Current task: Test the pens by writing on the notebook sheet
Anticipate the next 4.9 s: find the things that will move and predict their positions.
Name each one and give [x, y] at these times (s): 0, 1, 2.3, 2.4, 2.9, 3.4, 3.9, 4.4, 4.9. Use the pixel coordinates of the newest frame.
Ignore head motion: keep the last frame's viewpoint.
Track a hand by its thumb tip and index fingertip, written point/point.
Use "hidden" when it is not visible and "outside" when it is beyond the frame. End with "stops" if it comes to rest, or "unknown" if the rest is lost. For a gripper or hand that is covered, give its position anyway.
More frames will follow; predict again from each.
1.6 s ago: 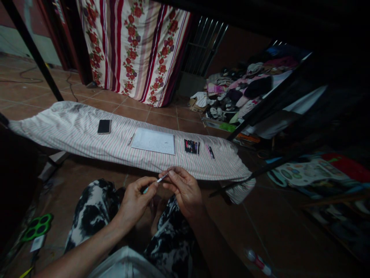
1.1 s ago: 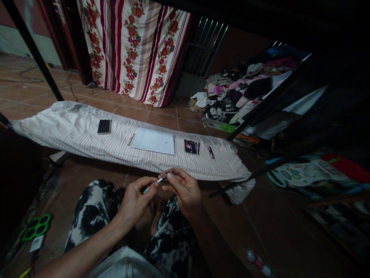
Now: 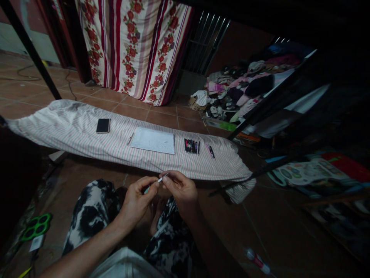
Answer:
mint green pen: [154, 184] [152, 181] [145, 162] [146, 162] [149, 167] [149, 176] [148, 178] stops
small white pen tip piece: hidden hidden [165, 136] [164, 137] [166, 145] [165, 158] [163, 161] stops
left hand: [160, 183]/[163, 182] [157, 180]/[160, 179] [148, 160]/[148, 163] [148, 160]/[149, 163] [153, 165]/[154, 166] [154, 173]/[157, 173] [154, 177]/[157, 176] stops
right hand: [163, 178]/[162, 176] [160, 174]/[160, 173] [165, 137]/[164, 137] [164, 136]/[163, 137] [166, 145]/[166, 144] [165, 158]/[165, 156] [163, 162]/[162, 159] stops

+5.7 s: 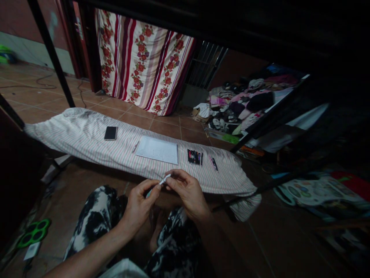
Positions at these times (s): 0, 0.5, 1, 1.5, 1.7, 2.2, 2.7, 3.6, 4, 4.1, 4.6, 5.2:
mint green pen: [156, 188] [157, 188] [156, 190] [157, 191] [157, 191] [154, 196] [157, 197] [149, 196] [151, 200] stops
small white pen tip piece: [166, 178] [167, 181] [165, 185] [164, 187] [163, 188] [161, 191] hidden hidden hidden hidden hidden hidden
left hand: [162, 186]/[166, 183] [161, 188]/[166, 187] [160, 190]/[165, 188] [159, 194]/[165, 189] [159, 195]/[163, 188] [158, 198]/[162, 195] [155, 202]/[160, 198] [151, 198]/[156, 195] [153, 201]/[159, 200] [153, 202]/[160, 200] [153, 202]/[158, 203] [155, 203]/[160, 205]
right hand: [166, 179]/[166, 175] [167, 183]/[167, 179] [166, 187]/[162, 184] [164, 190]/[163, 189] [163, 190]/[161, 189] [163, 193]/[158, 193] [163, 197]/[167, 200] [159, 194]/[153, 191] [157, 197]/[160, 198] [156, 196]/[162, 199] [158, 196]/[156, 195] [158, 199]/[158, 200]

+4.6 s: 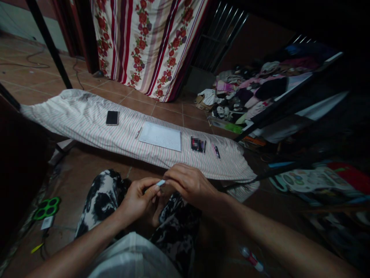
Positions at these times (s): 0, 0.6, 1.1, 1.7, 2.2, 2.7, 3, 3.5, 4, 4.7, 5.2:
mint green pen: [159, 184] [161, 185] [161, 182] [162, 184] [163, 185] [164, 184] [164, 184] [162, 182] [163, 177] [162, 163] [164, 161]
left hand: [161, 186]/[166, 187] [163, 188]/[168, 189] [163, 185]/[166, 185] [166, 187]/[165, 193] [167, 188]/[167, 193] [168, 187]/[169, 190] [167, 186]/[170, 184] [164, 185]/[169, 182] [165, 180]/[168, 176] [158, 149]/[162, 145] [162, 150]/[165, 146]
right hand: [167, 181]/[164, 180] [167, 184]/[166, 185] [170, 181]/[165, 176] [169, 182]/[166, 182] [170, 183]/[165, 183] [170, 183]/[166, 182] [170, 181]/[167, 181] [169, 179]/[165, 180] [168, 175]/[164, 173] [166, 183]/[168, 167] [167, 179]/[168, 170]

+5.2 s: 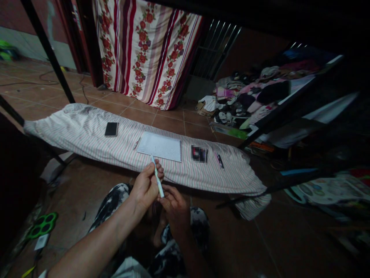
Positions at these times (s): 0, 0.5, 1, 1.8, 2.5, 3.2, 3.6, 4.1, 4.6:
mint green pen: [157, 178] [163, 173] [171, 166] [165, 144] [163, 135] [165, 136] [169, 139] [214, 150] [228, 164]
left hand: [155, 165]/[157, 161] [157, 160]/[160, 156] [168, 159]/[169, 157] [171, 160]/[174, 159] [157, 158]/[160, 154] stops
right hand: [160, 198]/[161, 187] [165, 189]/[167, 179] [179, 178]/[177, 174] unknown

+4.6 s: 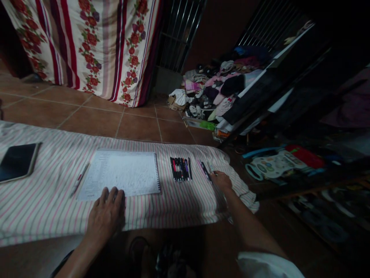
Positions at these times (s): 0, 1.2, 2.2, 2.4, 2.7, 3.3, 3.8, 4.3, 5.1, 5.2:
pink and white pen: [79, 180] [79, 180] [82, 169] [99, 206] outside hidden hidden hidden hidden hidden
left hand: [117, 205]/[121, 193] [99, 198]/[101, 201] [54, 203]/[67, 189] [63, 241]/[75, 221] outside unknown
right hand: [212, 174]/[213, 173] [105, 170]/[103, 171] [85, 179]/[87, 171] [105, 216]/[105, 203] outside unknown

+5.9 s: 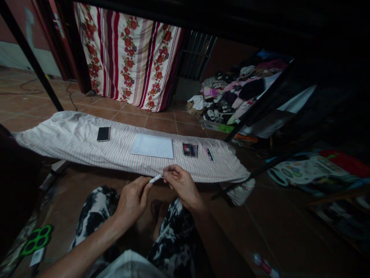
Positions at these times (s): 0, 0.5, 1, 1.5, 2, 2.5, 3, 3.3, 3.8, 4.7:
pink and white pen: [156, 178] [155, 179] [157, 178] [157, 171] [155, 149] [154, 145] [152, 146] [151, 146] [148, 148] [147, 150]
left hand: [149, 184]/[154, 182] [149, 184]/[153, 182] [150, 184]/[155, 182] [151, 177]/[157, 171] [155, 151]/[158, 147] [156, 144]/[156, 145] [154, 145]/[154, 145] [152, 145]/[153, 146] [151, 145]/[152, 147] [150, 146]/[150, 148]
right hand: [163, 173]/[163, 171] [163, 174]/[163, 171] [166, 171]/[164, 169] [165, 164]/[164, 163] [162, 142]/[163, 143] [164, 138]/[164, 140] [156, 142]/[156, 144] [155, 142]/[155, 144] [157, 142]/[157, 144] [158, 145]/[157, 145]

